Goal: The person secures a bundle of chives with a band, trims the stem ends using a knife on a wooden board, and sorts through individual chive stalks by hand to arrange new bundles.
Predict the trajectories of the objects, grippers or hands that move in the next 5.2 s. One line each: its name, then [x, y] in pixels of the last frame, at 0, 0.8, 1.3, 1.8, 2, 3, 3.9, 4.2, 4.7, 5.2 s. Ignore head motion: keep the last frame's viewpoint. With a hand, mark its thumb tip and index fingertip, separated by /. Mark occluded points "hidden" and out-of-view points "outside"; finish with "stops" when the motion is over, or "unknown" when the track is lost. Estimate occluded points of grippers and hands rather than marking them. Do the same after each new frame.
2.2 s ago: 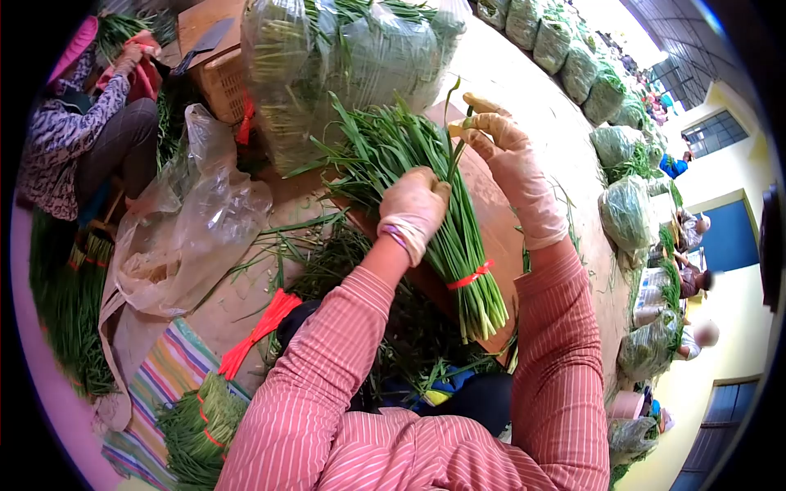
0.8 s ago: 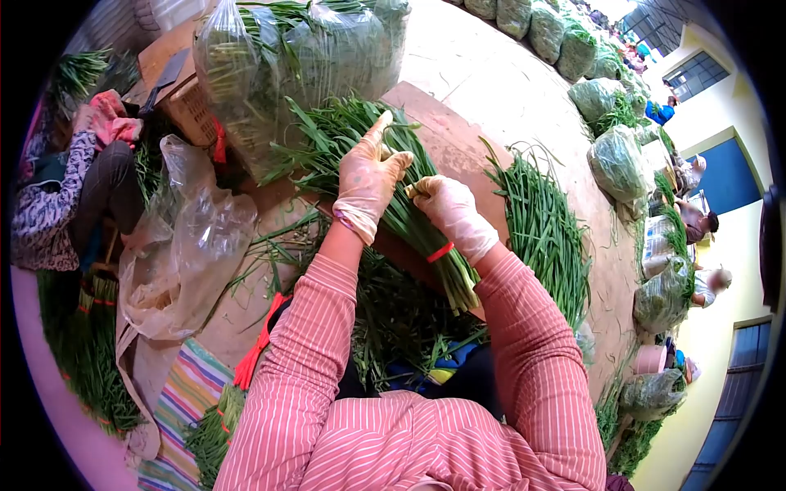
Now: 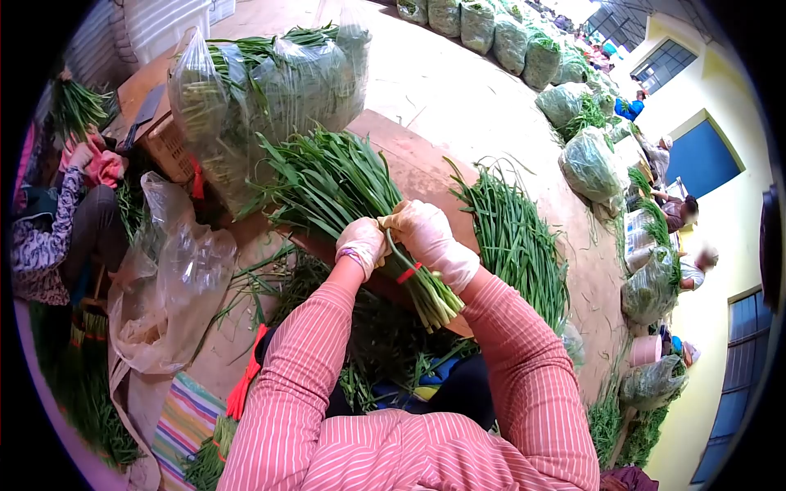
chive bundle with red band: [362, 215] [361, 212] [376, 232] [421, 255] [413, 250] [410, 253] [410, 246] [409, 239] [408, 236] [410, 244]
cleaver with black handle: hidden hidden hidden [453, 449] [453, 449] [442, 453] [499, 318] [474, 282] [461, 266] [454, 273]
left hand: [387, 228]/[390, 240] [388, 235]/[386, 232] [371, 181]/[364, 202] [432, 225]/[431, 213] [420, 232]/[419, 218] [388, 266]/[427, 229] [414, 281]/[451, 213] [437, 291]/[477, 233] [438, 283]/[460, 237] [448, 281]/[458, 232]
right hand: [394, 229]/[386, 223] [379, 212]/[378, 212] [422, 390]/[421, 377] [510, 436]/[517, 428] [459, 462]/[455, 464] [426, 471]/[426, 475] [505, 361]/[509, 352] [480, 322]/[477, 315] [467, 300]/[464, 304] [463, 303]/[463, 297]

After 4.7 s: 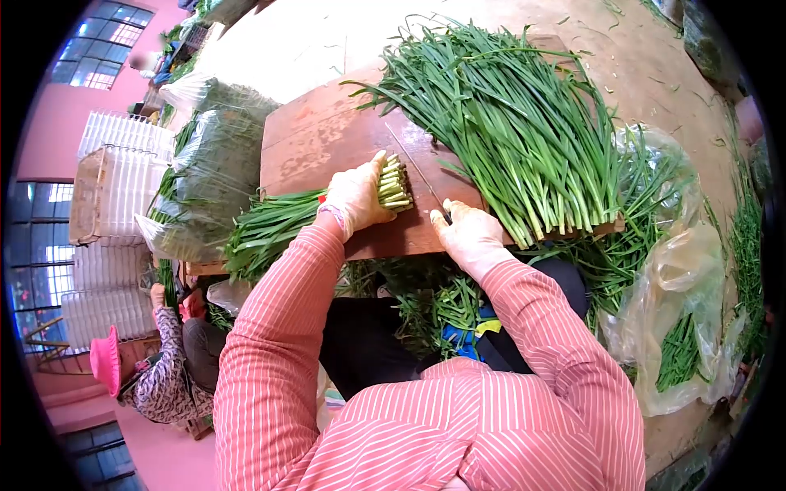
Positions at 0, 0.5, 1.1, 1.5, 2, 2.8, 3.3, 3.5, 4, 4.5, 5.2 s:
cleaver with black handle: [419, 173] [423, 183] [414, 178] [409, 177] [405, 200] [391, 191] [392, 188] stops
left hand: [391, 219]/[381, 152] [389, 214]/[374, 150] [393, 220]/[376, 147] [395, 210]/[379, 160] [397, 212]/[378, 170] [392, 224]/[375, 151] [391, 214]/[382, 169] [391, 214]/[381, 167] [393, 213]/[383, 171] [395, 217]/[379, 156] [392, 213]/[377, 174]
right hand: [434, 214]/[449, 213] [438, 217]/[446, 203] [433, 210]/[445, 207] [434, 221]/[442, 219] [427, 243]/[433, 232] [421, 245]/[431, 239] [418, 242]/[428, 237] [419, 241]/[429, 236] [419, 241]/[429, 237] [418, 241]/[428, 242] [415, 236]/[426, 243]

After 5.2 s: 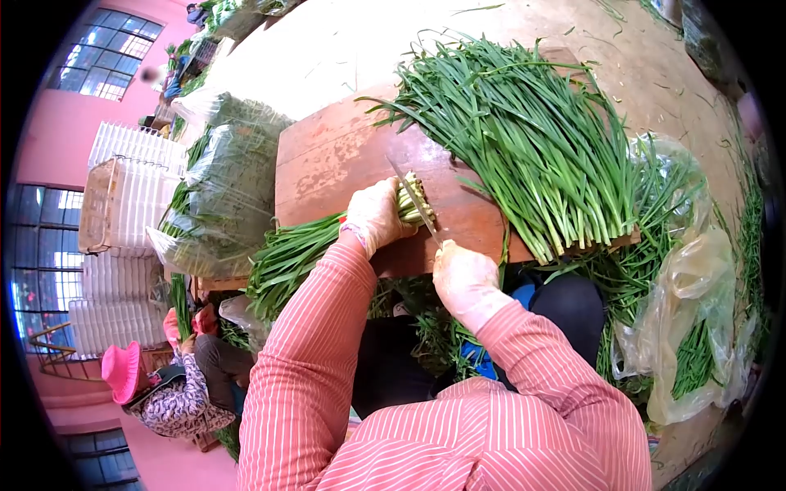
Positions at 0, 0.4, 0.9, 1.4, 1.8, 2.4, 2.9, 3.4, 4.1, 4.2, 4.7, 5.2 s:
chive bundle with red band: [332, 233] [334, 232] [334, 233] [350, 232] [348, 256] [338, 246] [314, 260] [297, 349] [284, 367] [292, 354] [409, 319] [707, 397]
cleaver with black handle: [415, 203] [412, 191] [408, 178] [446, 182] [430, 212] [427, 188] [440, 185] stops
left hand: [413, 231]/[396, 191] [413, 231]/[399, 187] [412, 229]/[398, 179] [409, 244]/[393, 169] [416, 246]/[398, 190] [416, 236]/[395, 174] [395, 263]/[377, 194] [331, 352]/[400, 338] [279, 362]/[312, 318] [283, 339]/[313, 301] [389, 316]/[478, 281] [669, 396]/[686, 353]
right hand: [437, 254]/[447, 261] [435, 239]/[443, 246] [436, 224]/[440, 226] [463, 219]/[473, 228] [452, 261]/[461, 271] [447, 227]/[455, 236] [389, 251]/[421, 182] [328, 348]/[326, 269] [381, 468]/[393, 380] [425, 449]/[423, 385] [528, 445]/[566, 395] [606, 489]/[723, 409]

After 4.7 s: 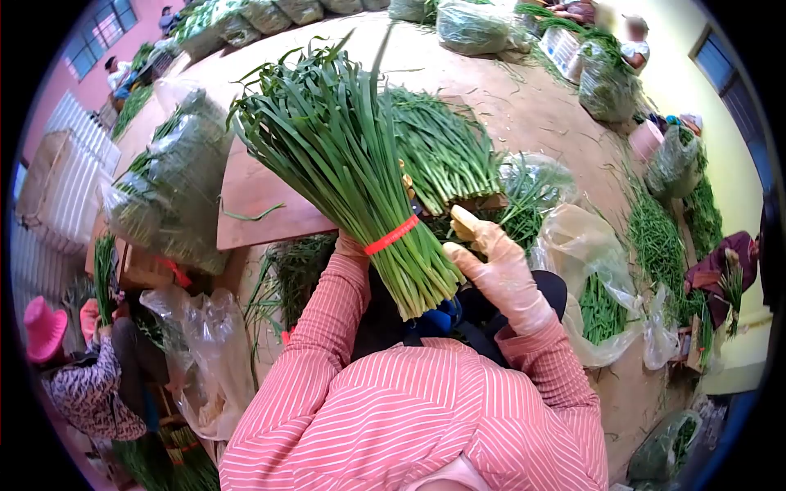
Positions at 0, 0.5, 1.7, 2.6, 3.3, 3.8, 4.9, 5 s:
chive bundle with red band: [356, 184] [555, 182] [648, 271] [579, 467] [555, 460] [566, 443] hidden hidden
left hand: [347, 174]/[396, 161] [527, 190]/[543, 203] [606, 326]/[605, 325] [608, 323]/[607, 318] [598, 329]/[602, 322] [593, 333]/[599, 323] [362, 232]/[375, 242] [336, 226]/[351, 235]
right hand: [451, 251]/[461, 212] [530, 257]/[593, 208] [614, 307]/[639, 310] [589, 459]/[569, 465] [547, 453]/[579, 436] [550, 447]/[576, 427] [380, 212]/[390, 197] [379, 213]/[391, 199]

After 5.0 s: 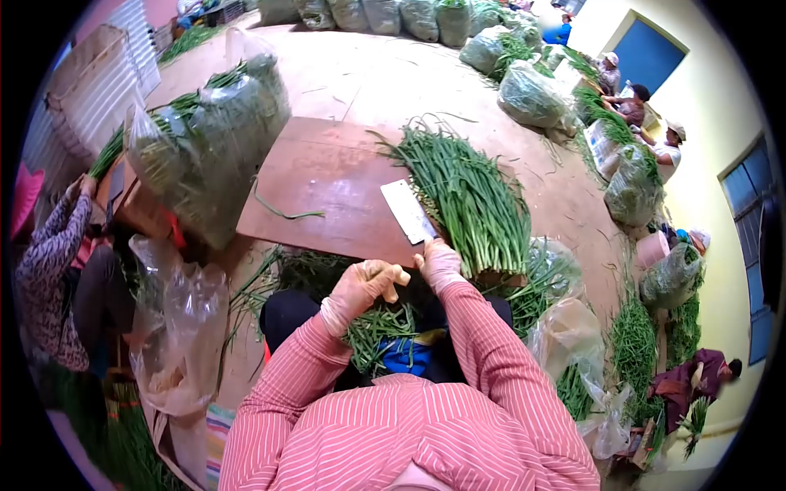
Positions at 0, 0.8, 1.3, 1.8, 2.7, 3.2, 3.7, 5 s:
cleaver with black handle: [409, 214] [495, 206] [496, 365] hidden hidden hidden hidden hidden
small bunch of chive stalks: hidden hidden hidden hidden [385, 240] [372, 239] [367, 236] [388, 237]
left hand: [395, 269]/[403, 281] [364, 240]/[373, 243] [392, 250]/[398, 253] [393, 236]/[400, 241] [400, 257]/[411, 265] [386, 249]/[394, 259] [384, 246]/[391, 256] [406, 255]/[413, 267]
right hand: [415, 258]/[430, 249] [513, 261]/[522, 241] [487, 390]/[500, 386] [518, 291]/[518, 291] [405, 280]/[400, 284] [391, 287]/[399, 281] [408, 275]/[402, 284] [403, 284]/[403, 283]

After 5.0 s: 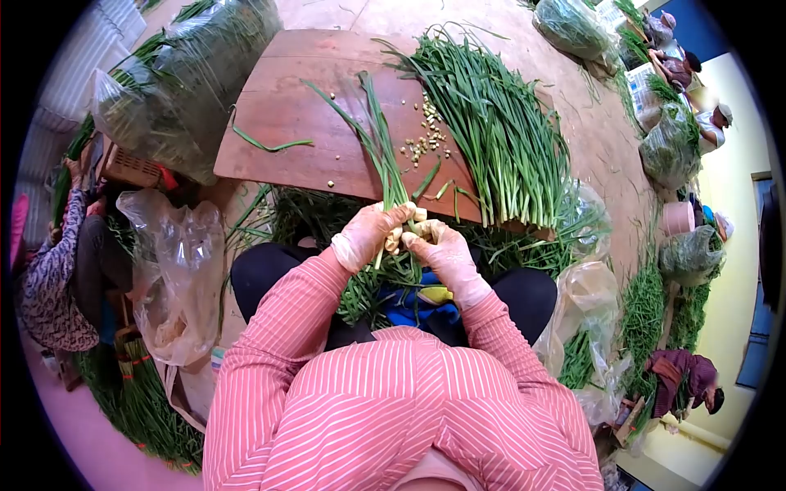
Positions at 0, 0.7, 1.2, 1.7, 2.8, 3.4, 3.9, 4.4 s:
small bunch of chive stalks: [389, 176] [356, 157] [325, 133] [308, 144] [401, 161] [402, 151] [359, 157] [366, 167]
left hand: [411, 203]/[421, 215] [374, 170]/[395, 177] [343, 143]/[368, 145] [326, 136]/[349, 136] [407, 189]/[422, 204] [410, 191]/[415, 198] [385, 169]/[389, 179] [390, 180]/[397, 194]
right hand: [407, 238]/[407, 234] [569, 269]/[587, 256] [402, 117]/[405, 95] [384, 229]/[389, 216] [405, 254]/[410, 255] [403, 240]/[416, 232] [429, 271]/[438, 272] [388, 231]/[392, 232]

